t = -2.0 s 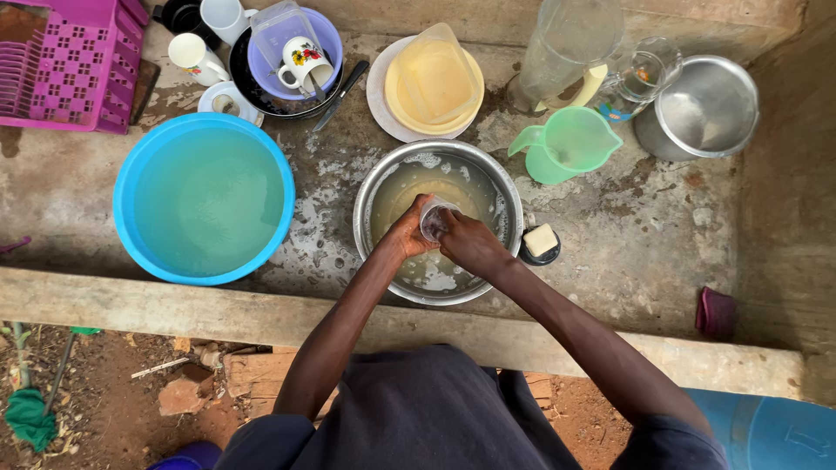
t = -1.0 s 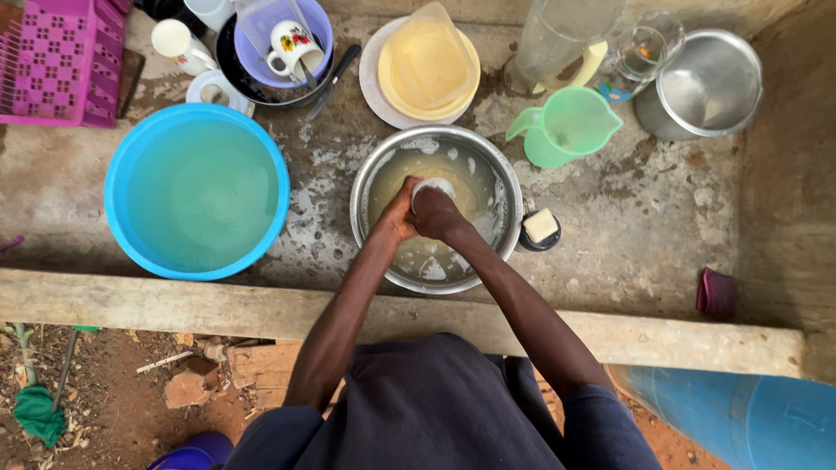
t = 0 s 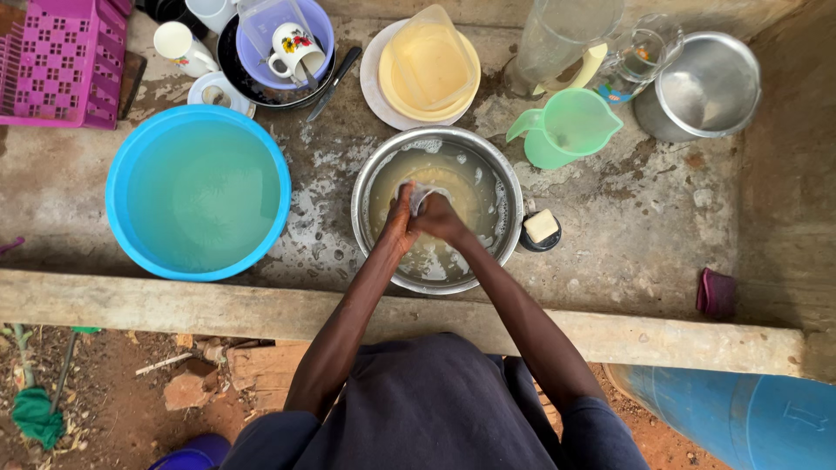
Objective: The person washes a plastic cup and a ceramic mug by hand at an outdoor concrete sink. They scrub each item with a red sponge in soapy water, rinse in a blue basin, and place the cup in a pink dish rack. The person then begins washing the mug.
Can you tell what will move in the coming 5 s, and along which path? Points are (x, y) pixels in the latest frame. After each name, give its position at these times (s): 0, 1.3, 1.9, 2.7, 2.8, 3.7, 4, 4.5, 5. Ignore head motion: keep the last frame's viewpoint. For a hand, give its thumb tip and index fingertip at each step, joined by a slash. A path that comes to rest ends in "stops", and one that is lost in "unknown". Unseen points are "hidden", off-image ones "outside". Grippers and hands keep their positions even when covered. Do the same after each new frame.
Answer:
clear plastic cup: (427, 202) (418, 182) (413, 187) (434, 217) (431, 216) (437, 206) (447, 222) stops
red soapy sponge: hidden (431, 201) (473, 211) (449, 192) (449, 192) (477, 205) (457, 201) (459, 199) (464, 213)
left hand: (408, 181)/(418, 184) (420, 177)/(430, 179) (397, 180)/(417, 175) (418, 193)/(437, 194) (410, 191)/(432, 193) (423, 212)/(430, 214) (433, 218)/(442, 224) (437, 211)/(452, 215) (436, 214)/(446, 209)
right hand: (411, 224)/(418, 218) (465, 178)/(435, 176) (471, 222)/(476, 202) (446, 198)/(461, 179) (443, 200)/(468, 176) (492, 195)/(494, 187) (466, 209)/(477, 203) (452, 218)/(461, 194) (456, 209)/(465, 199)

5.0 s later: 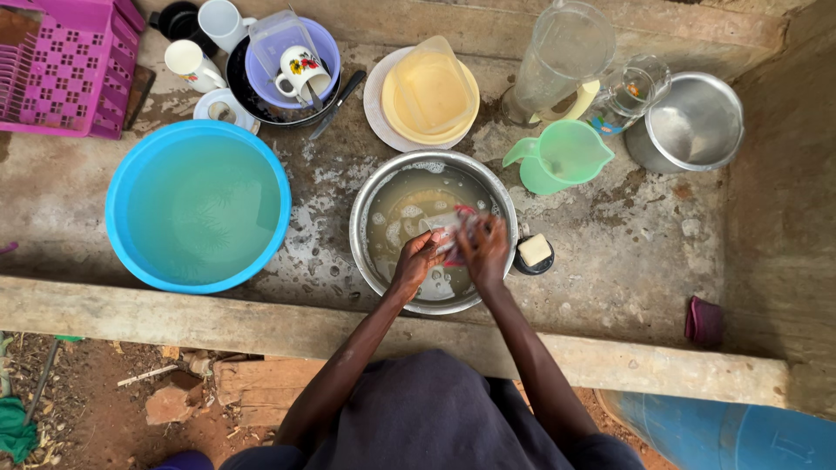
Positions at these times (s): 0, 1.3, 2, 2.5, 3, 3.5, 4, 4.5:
clear plastic cup: (447, 240) (446, 233) (441, 228) (439, 200) (440, 231) (443, 238) (455, 229) (440, 229)
red soapy sponge: (462, 232) (452, 234) (447, 224) (467, 247) (460, 244) (456, 242) (445, 253) (451, 249)
left hand: (436, 233)/(445, 228) (437, 240)/(445, 236) (431, 236)/(440, 228) (419, 215)/(433, 207) (426, 234)/(435, 237) (428, 234)/(439, 228) (436, 240)/(438, 230) (429, 244)/(435, 232)
right hand: (455, 229)/(464, 219) (450, 240)/(441, 221) (460, 237)/(453, 223) (478, 237)/(473, 222) (467, 238)/(469, 224) (470, 245)/(466, 225) (459, 239)/(452, 226) (467, 241)/(461, 225)

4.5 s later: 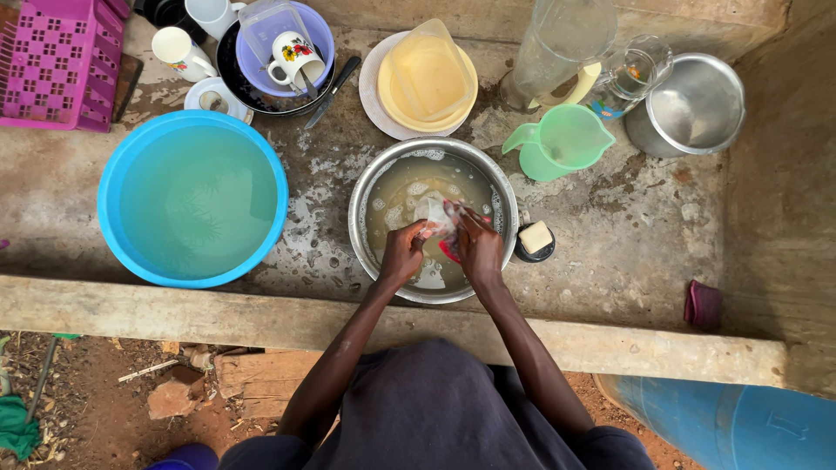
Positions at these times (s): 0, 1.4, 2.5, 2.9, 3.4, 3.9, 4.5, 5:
clear plastic cup: (439, 217) (434, 227) (434, 233) (430, 227) (422, 222) (421, 236) (423, 234) (430, 240)
red soapy sponge: (451, 236) (443, 242) (450, 231) (443, 217) (426, 230) (428, 233) (433, 229) (439, 221)
left hand: (428, 231)/(434, 220) (415, 232)/(422, 226) (421, 211)/(421, 201) (414, 201)/(420, 191) (406, 201)/(415, 193) (407, 207)/(416, 201) (407, 208)/(418, 201) (414, 212)/(425, 201)
right hand: (467, 228)/(461, 212) (444, 223)/(443, 211) (459, 226)/(446, 213) (456, 232)/(444, 215) (436, 255)/(423, 253) (428, 245)/(429, 237) (441, 235)/(444, 229) (441, 231)/(441, 224)

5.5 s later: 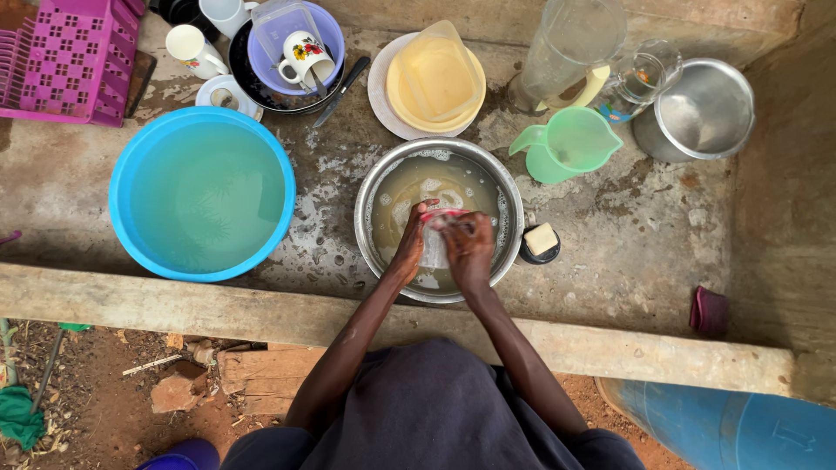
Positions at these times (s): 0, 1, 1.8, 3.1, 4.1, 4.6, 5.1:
clear plastic cup: (436, 242) (433, 246) (421, 245) (437, 216) (427, 229) (427, 230) (433, 239)
red soapy sponge: (444, 218) (447, 219) (441, 228) (451, 196) (444, 211) (439, 230) (442, 235)
left hand: (417, 214)/(434, 201) (421, 210)/(450, 210) (412, 211)/(441, 224) (433, 214)/(429, 211) (413, 219)/(418, 221) (413, 211)/(426, 213) (430, 217)/(440, 223)
right hand: (441, 230)/(443, 223) (451, 233)/(451, 230) (446, 238)/(445, 227) (462, 216)/(468, 194) (450, 221)/(451, 207) (440, 246)/(439, 241) (447, 241)/(444, 235)

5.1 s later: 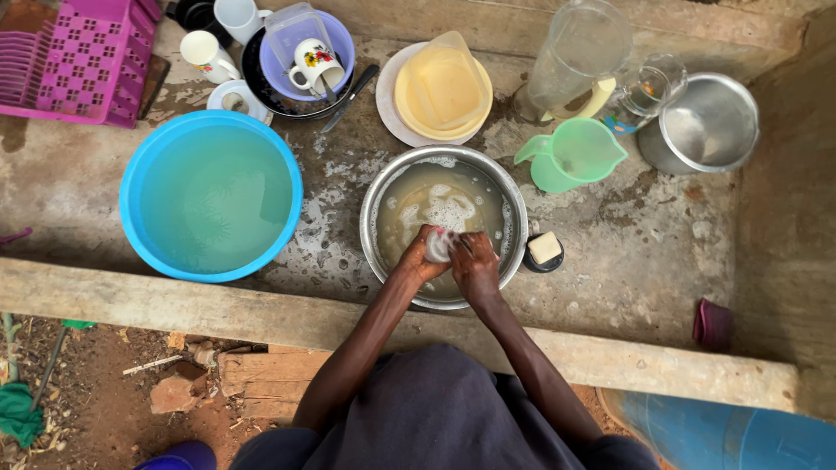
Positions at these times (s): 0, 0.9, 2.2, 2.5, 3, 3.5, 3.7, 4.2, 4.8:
clear plastic cup: (438, 244) (434, 238) (443, 234) (442, 234) (440, 236) (435, 227) (434, 243) (437, 237) (441, 237)
red soapy sponge: (447, 240) (445, 246) (440, 269) (443, 271) (447, 267) (448, 231) (451, 235) (438, 246) (445, 276)
left hand: (435, 223)/(445, 228) (424, 214)/(438, 221) (452, 218)/(438, 202) (450, 216)/(435, 209) (446, 215)/(431, 209) (438, 213)/(425, 210) (439, 214)/(434, 212) (428, 209)/(434, 208) (431, 208)/(430, 211)
right hand: (452, 246)/(449, 240) (446, 259)/(440, 251) (469, 227)/(460, 225) (467, 230)/(453, 231) (471, 228)/(466, 225) (445, 234)/(463, 217) (452, 236)/(466, 228) (435, 252)/(457, 243) (457, 230)/(430, 235)

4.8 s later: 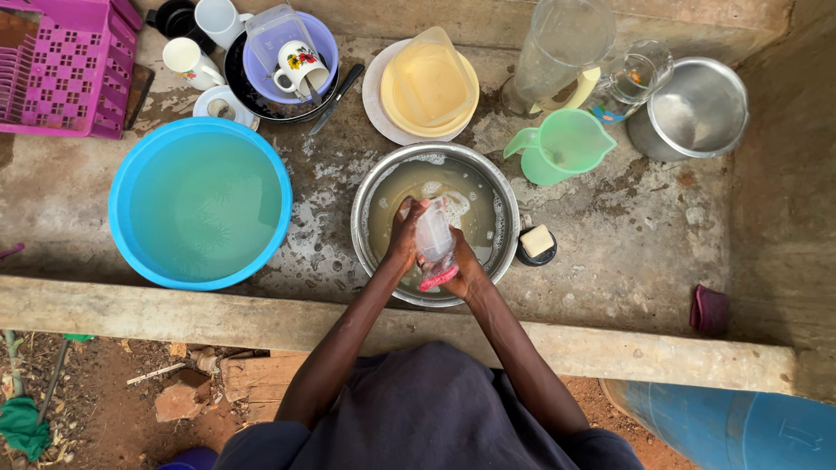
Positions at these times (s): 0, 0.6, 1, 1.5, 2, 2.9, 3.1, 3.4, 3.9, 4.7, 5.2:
clear plastic cup: (434, 232) (434, 234) (438, 234) (423, 236) (434, 246) (439, 227) (443, 241) (420, 241) (415, 230) (422, 225) (426, 217)
red soapy sponge: (439, 272) (444, 228) (440, 273) (421, 228) (444, 234) (468, 252) (463, 263) (456, 246) (459, 248) (429, 234) (443, 240)
left hand: (422, 203)/(422, 207) (432, 211)/(428, 207) (431, 211)/(426, 203) (413, 215)/(423, 220) (435, 220)/(435, 218) (446, 251)/(436, 205) (432, 236)/(441, 208) (407, 216)/(416, 216) (398, 211)/(407, 212) (416, 198)/(387, 207) (411, 185)/(399, 190)
right hand: (449, 225)/(423, 230) (442, 226)/(456, 221) (458, 226)/(440, 231) (418, 240)/(437, 221) (453, 227)/(457, 223) (476, 205)/(448, 217) (457, 219)/(449, 216) (451, 234)/(462, 222) (460, 231)/(456, 232) (431, 261)/(426, 240) (439, 240)/(443, 219)

